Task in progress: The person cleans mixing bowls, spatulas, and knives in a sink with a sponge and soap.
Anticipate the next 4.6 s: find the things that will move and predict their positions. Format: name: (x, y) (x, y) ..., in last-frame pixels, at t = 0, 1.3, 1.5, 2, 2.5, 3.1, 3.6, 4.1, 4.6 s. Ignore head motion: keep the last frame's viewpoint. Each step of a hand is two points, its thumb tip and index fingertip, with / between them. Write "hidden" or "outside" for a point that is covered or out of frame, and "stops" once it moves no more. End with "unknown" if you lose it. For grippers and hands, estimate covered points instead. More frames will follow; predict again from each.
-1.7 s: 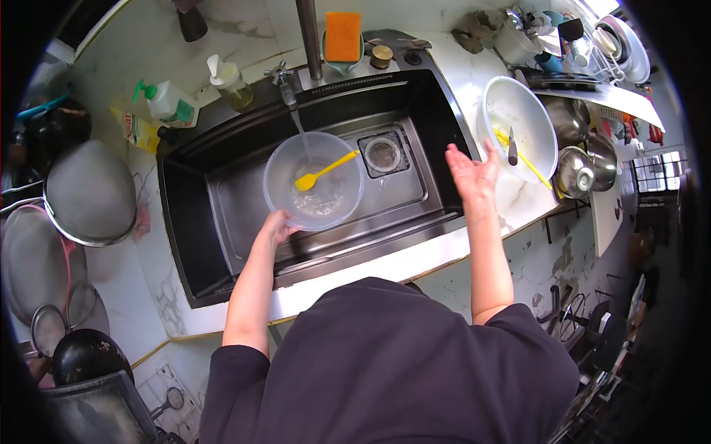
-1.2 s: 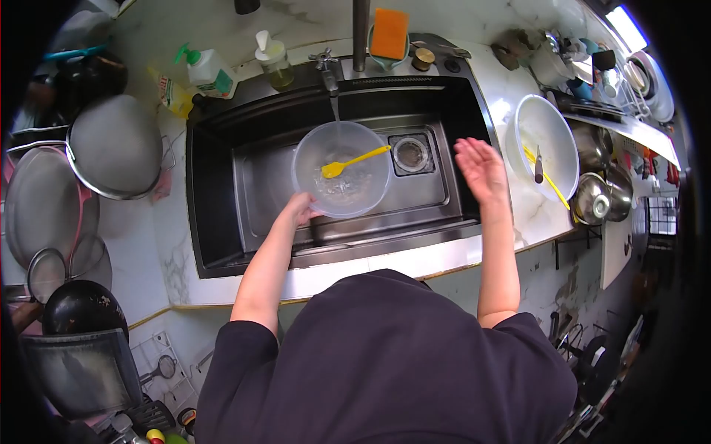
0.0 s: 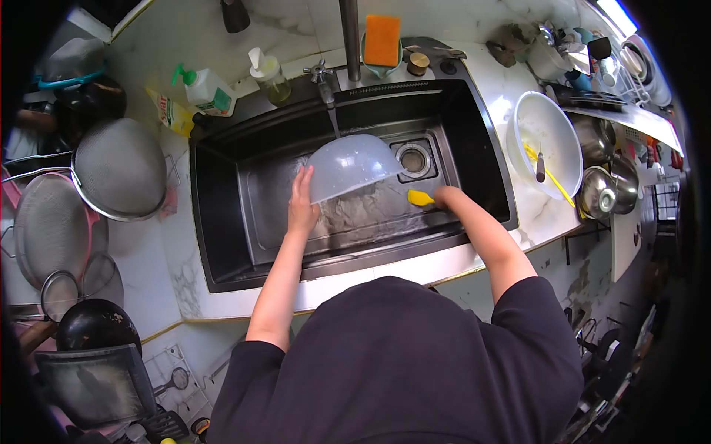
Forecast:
translucent plastic mixing bowl: (352, 166) (331, 184) (332, 185) (325, 187) (294, 196) (287, 194) (289, 191) (293, 189) (337, 191)
orange sponge: (381, 40) (476, 119) (542, 162) (545, 161) (375, 202) (353, 161) (332, 145) (337, 150) (359, 127)
small dark-handled knife: (540, 163) (540, 163) (521, 162) (453, 159) (350, 163) (354, 188) stops
left hand: (310, 197)/(310, 166) (292, 206)/(284, 195) (294, 206)/(285, 194) (282, 203)/(275, 196) (261, 215)/(250, 211) (257, 220)/(249, 218) (262, 218)/(252, 214) (263, 214)/(253, 210) (302, 203)/(295, 181)
right hand: (440, 206)/(440, 206) (483, 95)/(489, 99) (548, 139)/(550, 143) (552, 140)/(543, 145) (365, 193)/(374, 187) (344, 155)/(344, 156) (323, 135)/(318, 140) (329, 136)/(325, 142) (355, 125)/(361, 121)

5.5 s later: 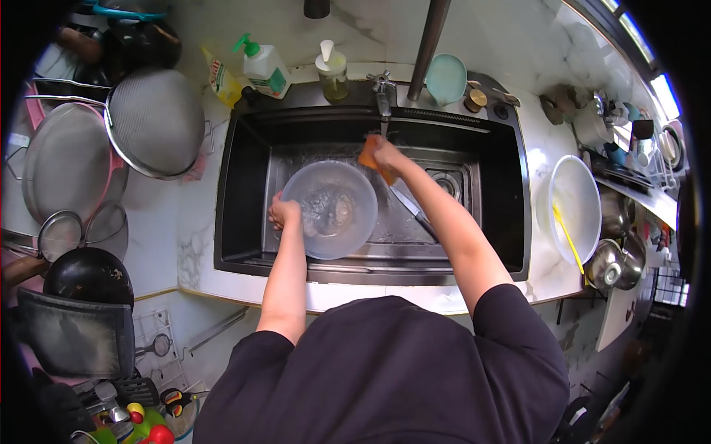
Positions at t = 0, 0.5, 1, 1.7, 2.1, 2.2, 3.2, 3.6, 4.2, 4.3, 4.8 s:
orange sponge: (375, 158) (358, 182) (336, 147) (352, 65) (343, 96) (344, 104) (331, 87) (333, 113) (327, 175) (333, 172) (370, 190)
left hand: (289, 203)/(280, 193) (349, 182)/(345, 173) (325, 139)/(334, 134) (348, 73)/(324, 50) (333, 75)/(312, 57) (315, 86)/(308, 77) (303, 74)/(330, 63) (328, 104)/(339, 100) (308, 164)/(321, 163) (313, 162)/(328, 160) (354, 182)/(353, 187)
right hand: (369, 150)/(368, 135) (359, 163)/(353, 158) (351, 126)/(355, 110) (346, 52)/(363, 43) (339, 78)/(345, 74) (345, 83)/(346, 77) (325, 48)/(326, 47) (353, 57)/(352, 49) (350, 110)/(356, 105) (339, 148)/(341, 144) (373, 173)/(369, 176)

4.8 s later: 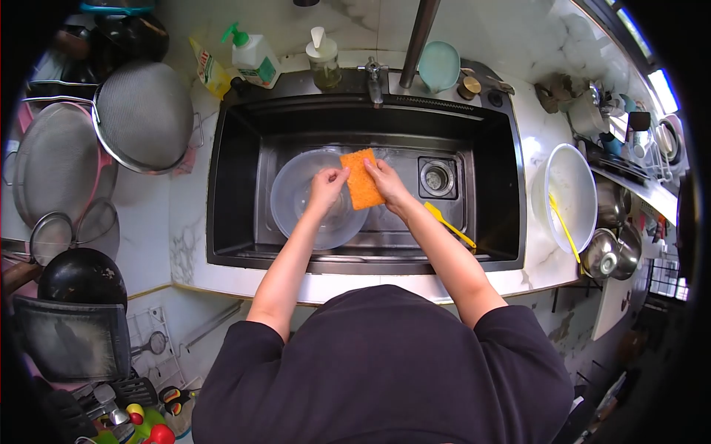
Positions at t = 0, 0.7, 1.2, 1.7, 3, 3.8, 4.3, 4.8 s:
translucent plastic mixing bowl: (319, 200) (319, 200) (319, 200) (319, 200) (368, 162) (356, 183) stops
orange sponge: (362, 179) (451, 185) (467, 196) (445, 193) hidden (360, 170) (366, 157) (352, 213)
left hand: (346, 170)/(345, 175) (344, 191)/(339, 184) (368, 227)/(374, 206) (366, 218)/(372, 198) (360, 192)/(377, 184) (315, 180)/(316, 164) (323, 173)/(326, 154) (318, 175)/(321, 152)
right hand: (365, 161)/(361, 165) (459, 170)/(469, 161) (482, 181)/(484, 176) (459, 174)/(440, 174) (377, 174)/(373, 160) (360, 192)/(352, 174) (375, 183)/(359, 169) (359, 205)/(350, 200)

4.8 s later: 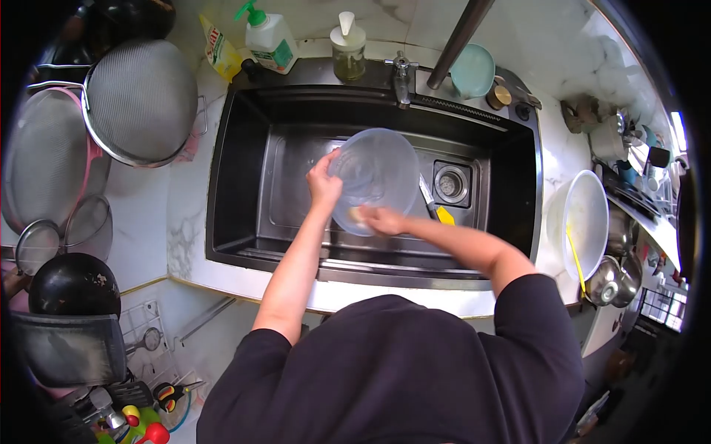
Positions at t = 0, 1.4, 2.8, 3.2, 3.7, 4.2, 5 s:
orange sponge: (362, 215) (380, 185) (351, 213) (391, 160) (378, 191) (381, 197) (389, 186)
left hand: (332, 174)/(336, 150) (338, 173)/(344, 150) (337, 174)/(343, 152) (344, 173)/(352, 153) (334, 173)/(339, 152) (340, 172)/(344, 153) (353, 178)/(332, 174)
right hand: (371, 208)/(361, 201) (362, 194)/(374, 176) (348, 208)/(343, 201) (394, 181)/(382, 163) (359, 198)/(366, 180) (366, 207)/(371, 193) (379, 199)/(388, 175)

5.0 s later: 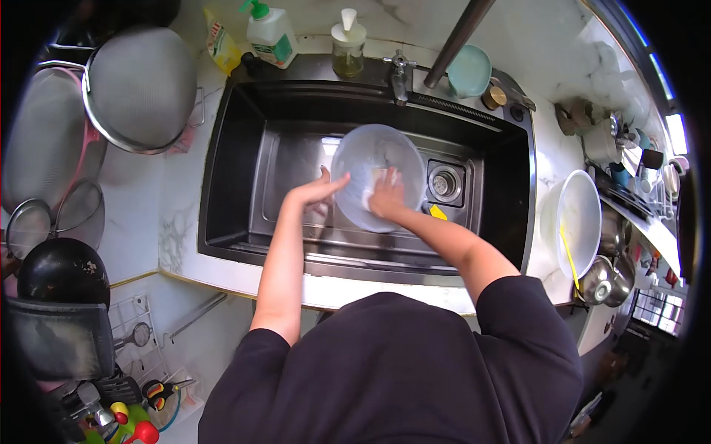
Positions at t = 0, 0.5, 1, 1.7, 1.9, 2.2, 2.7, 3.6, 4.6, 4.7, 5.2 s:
translucent plastic mixing bowl: (379, 178) (372, 155) (369, 185) (368, 178) (364, 176) (372, 183) (377, 178) (385, 186) (379, 179) (373, 179) (371, 177)
orange sponge: (383, 183) (344, 177) (369, 142) (353, 201) (344, 213) (366, 132) (412, 142) (421, 152) (343, 194) (347, 203) (350, 205)
left hand: (349, 173)/(327, 170) (345, 163)/(331, 143) (333, 163)/(342, 143) (327, 163)/(332, 144) (319, 164)/(326, 145) (335, 163)/(339, 145) (345, 168)/(354, 146) (343, 169)/(354, 148) (336, 169)/(336, 152) (330, 168)/(331, 150) (326, 170)/(327, 149)
right hand: (373, 196)/(383, 173) (335, 154)/(324, 158) (388, 163)/(374, 156) (346, 205)/(349, 200) (353, 216)/(352, 215) (377, 153)/(365, 134) (393, 144)/(408, 141) (407, 164)/(419, 149) (338, 190)/(333, 197) (357, 205)/(353, 207) (347, 212)/(353, 206)

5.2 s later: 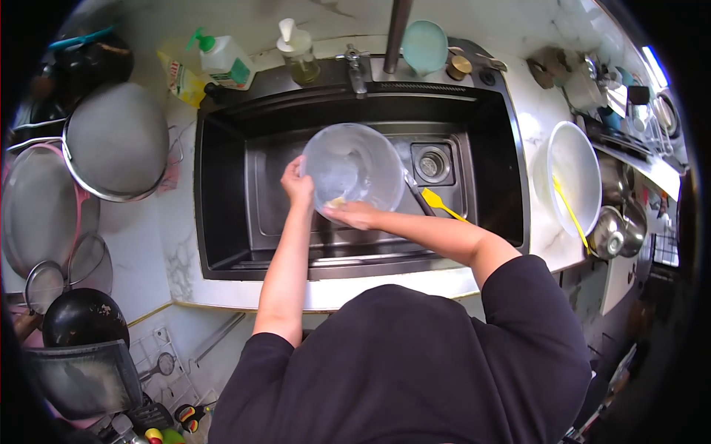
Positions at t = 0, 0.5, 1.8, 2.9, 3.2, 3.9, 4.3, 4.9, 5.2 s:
translucent plastic mixing bowl: (352, 174) (369, 192) (296, 160) (355, 165) (360, 187) (335, 187) (331, 165) (322, 162) (322, 162)
orange sponge: (337, 205) (385, 134) (341, 175) (361, 156) (369, 166) (382, 182) (419, 177) (396, 176) (398, 163)
small dark-handled knife: (416, 191) (416, 191) (416, 191) (416, 191) (415, 189) (414, 186) (413, 184) (387, 192) (377, 193)
left hand: (307, 177)/(303, 156) (352, 189)/(349, 191) (301, 179)/(301, 168) (331, 176)/(334, 177) (316, 196)/(328, 192) (365, 210)/(354, 204) (342, 212)/(340, 202) (384, 179)/(386, 173) (384, 192)/(383, 182)
right hand: (334, 214)/(340, 206) (381, 155)/(385, 129) (329, 179)/(342, 159) (350, 172)/(365, 146) (377, 129)/(359, 136) (375, 148)/(366, 150) (416, 190)/(421, 170) (386, 192)/(400, 167) (403, 176)/(403, 154)

